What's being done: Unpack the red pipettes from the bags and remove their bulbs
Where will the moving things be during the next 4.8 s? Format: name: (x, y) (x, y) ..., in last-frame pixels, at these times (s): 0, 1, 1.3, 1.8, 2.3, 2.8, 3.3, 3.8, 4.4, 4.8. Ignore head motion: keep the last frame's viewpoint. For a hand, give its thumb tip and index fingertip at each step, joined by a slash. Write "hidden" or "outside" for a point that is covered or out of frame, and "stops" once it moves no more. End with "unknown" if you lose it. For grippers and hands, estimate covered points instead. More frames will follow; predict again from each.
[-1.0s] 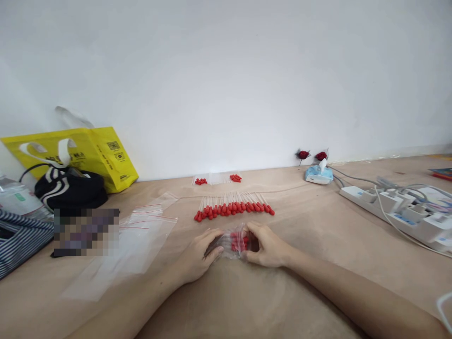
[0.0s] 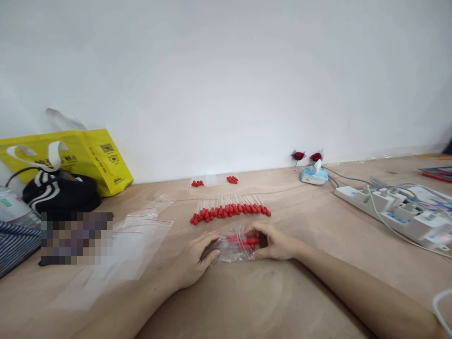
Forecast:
bunch of red pipettes: (249, 241) (277, 192) (262, 207) stops
small bunch of red pipettes: (237, 241) (236, 241) (236, 241) (236, 241) (236, 241) (239, 241) (247, 234) (255, 237) (283, 195) (271, 208)
left hand: (217, 252)/(222, 239) (217, 252)/(223, 239) (216, 253)/(223, 240) (217, 253)/(224, 240) (214, 247)/(220, 236) (217, 254)/(225, 240) (216, 254)/(223, 238) (215, 253)/(222, 239) (233, 263)/(248, 248) (234, 246)/(239, 232)
right hand: (253, 261)/(246, 239) (279, 195)/(278, 192) (266, 204)/(259, 202) (261, 211)/(259, 200) (262, 213)/(262, 210) (238, 253)/(240, 243) (246, 240)/(249, 236) (250, 247)/(250, 240) (278, 195)/(277, 194) (267, 205)/(265, 205)

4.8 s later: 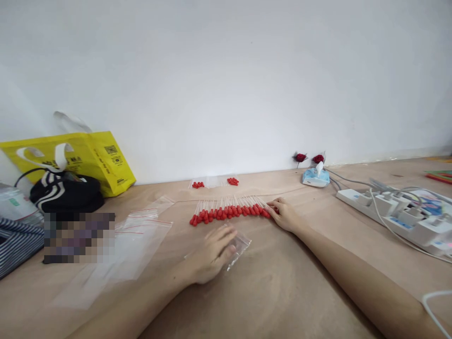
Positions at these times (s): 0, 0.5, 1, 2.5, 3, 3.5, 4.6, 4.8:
clear zip bag: (232, 251) (221, 263) (127, 251) stops
red pipette bulb: hidden (193, 222) (193, 222) (194, 220) (195, 212) (216, 236) (206, 238) (202, 237)
clear pipette tube: hidden hidden hidden (196, 206) (201, 200) (225, 232) (220, 234) (221, 230)
left hand: (233, 248)/(238, 234) (215, 249)/(215, 246) (129, 239)/(129, 234) (199, 225)/(198, 218) (200, 215)/(203, 213) (212, 238)/(217, 239) (209, 239)/(210, 246) (204, 239)/(209, 241)
right hand: (267, 207)/(265, 207) (277, 201)/(275, 205) (269, 209)/(266, 207) (255, 213)/(246, 221) (252, 216)/(245, 225) (227, 238)/(223, 232) (229, 240)/(226, 240) (233, 238)/(225, 235)

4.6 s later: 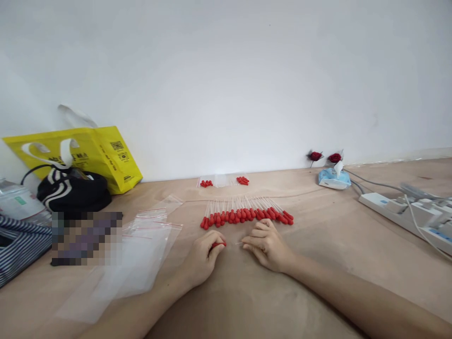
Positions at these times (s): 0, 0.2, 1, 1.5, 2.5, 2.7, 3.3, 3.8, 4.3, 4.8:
red pipette bulb: (220, 245) (216, 243) (238, 231) stops
clear pipette tube: (239, 245) (239, 239) (245, 233) (248, 237) (257, 248) stops
red pipette bulb: (203, 224) (203, 224) (204, 223) (208, 221) (232, 251) (232, 253) (232, 257) (214, 241) (224, 232) (231, 233)
clear pipette tube: hidden hidden hidden (214, 208) (248, 253) (246, 255) (245, 258) (257, 231) (253, 234) (254, 239)
left hand: (223, 246)/(224, 253) (218, 245)/(222, 247) (211, 226)/(207, 222) (208, 219)/(211, 218) (231, 257)/(237, 243) (235, 255)/(241, 252) (229, 257)/(233, 265) (215, 241)/(223, 235) (230, 236)/(225, 230) (242, 218)/(242, 213)
right hand: (244, 247)/(241, 246) (248, 244)/(239, 240) (250, 248)/(243, 248) (252, 241)/(242, 237) (252, 253)/(246, 248) (252, 256)/(246, 252) (254, 258)/(249, 258) (267, 237)/(257, 233) (255, 239)/(253, 238) (253, 238)/(254, 242)

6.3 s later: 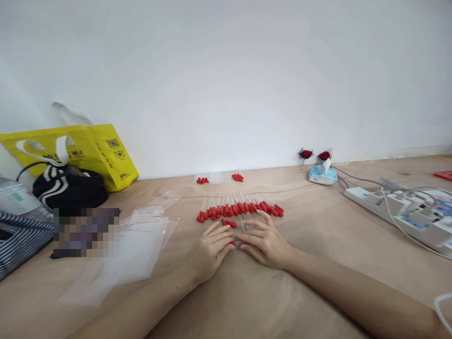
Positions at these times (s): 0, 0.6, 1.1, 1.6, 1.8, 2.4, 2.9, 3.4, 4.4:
red pipette bulb: (232, 244) (230, 246) (210, 233) (221, 225) stops
clear pipette tube: (240, 244) (237, 242) (250, 217) (250, 227) (247, 233) stops
red pipette bulb: hidden hidden hidden (206, 216) (207, 213) (202, 219) (233, 239) (231, 248) (210, 226)
clear pipette tube: hidden hidden hidden hidden (209, 202) (211, 210) (244, 238) (240, 246) (254, 221)
left hand: (232, 244)/(238, 240) (224, 245)/(229, 250) (210, 233)/(215, 225) (216, 216)/(212, 213) (218, 214)/(214, 211) (200, 226)/(197, 222) (226, 243)/(230, 243) (227, 248)/(232, 249) (214, 232)/(210, 226)
right hand: (244, 246)/(236, 242) (251, 244)/(240, 246) (259, 225)/(249, 220) (253, 229)/(248, 227) (253, 227)/(248, 227) (253, 228)/(248, 221) (245, 239)/(241, 237) (245, 247)/(243, 250) (266, 226)/(255, 222)

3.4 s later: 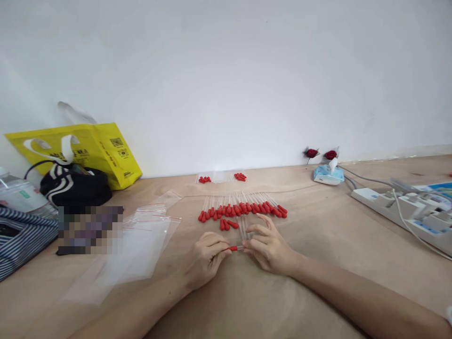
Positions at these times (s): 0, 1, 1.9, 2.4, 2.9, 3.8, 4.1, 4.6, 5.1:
red pipette bulb: (232, 249) (211, 225) hidden hidden (218, 226) stops
clear pipette tube: (242, 248) (257, 222) (247, 233) stops
red pipette bulb: hidden hidden (239, 208) (216, 223) (230, 239) (215, 239) (201, 227) (212, 225) (212, 226)
clear pipette tube: hidden hidden (238, 196) (225, 211) (239, 237) (253, 228) (254, 220) (250, 228) (250, 232)
left hand: (229, 248)/(233, 250) (215, 232)/(211, 225) (247, 206)/(246, 206) (216, 227)/(221, 222) (222, 244)/(231, 244) (216, 239)/(222, 238) (210, 228)/(204, 222) (213, 226)/(218, 221) (215, 218)/(214, 214)
right hand: (247, 248)/(245, 251) (269, 227)/(258, 222) (255, 233)/(248, 233) (257, 234)/(247, 232) (242, 240)/(237, 231) (259, 232)/(253, 229) (263, 224)/(254, 222) (250, 237)/(249, 233) (251, 235)/(249, 234)

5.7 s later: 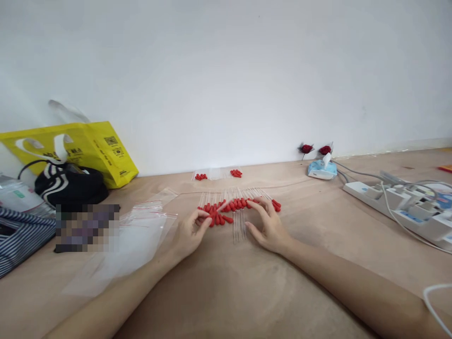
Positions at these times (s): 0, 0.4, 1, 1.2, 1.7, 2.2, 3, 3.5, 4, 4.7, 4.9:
red pipette bulb: (210, 216) (223, 236) (225, 241) (201, 232) (195, 221) (199, 226) hidden hidden hidden hidden (204, 227)
clear pipette tube: (221, 206) (235, 235) (234, 240) (249, 224) (250, 214) (246, 223) (247, 227) stops
red pipette bulb: hidden hidden hidden hidden hidden hidden (229, 204) (222, 234) (222, 242) (206, 229) (189, 222)
clear pipette tube: hidden hidden hidden hidden hidden hidden (229, 194) (236, 232) (234, 239) (246, 226) (249, 214)
left hand: (210, 218)/(210, 219) (219, 238)/(221, 240) (225, 241)/(229, 244) (208, 234)/(212, 236) (198, 223)/(196, 218) (202, 224)/(203, 224) (235, 205)/(235, 205) (218, 238)/(222, 237) (224, 244)/(231, 233) (207, 232)/(212, 231) (196, 220)/(194, 213)
right hand: (249, 224)/(247, 205) (240, 239)/(233, 231) (244, 239)/(234, 239) (254, 229)/(247, 227) (257, 218)/(248, 214) (248, 223)/(244, 226) (254, 224)/(249, 222) (244, 235)/(238, 219) (239, 240)/(235, 240) (252, 229)/(250, 232) (258, 221)/(249, 218)

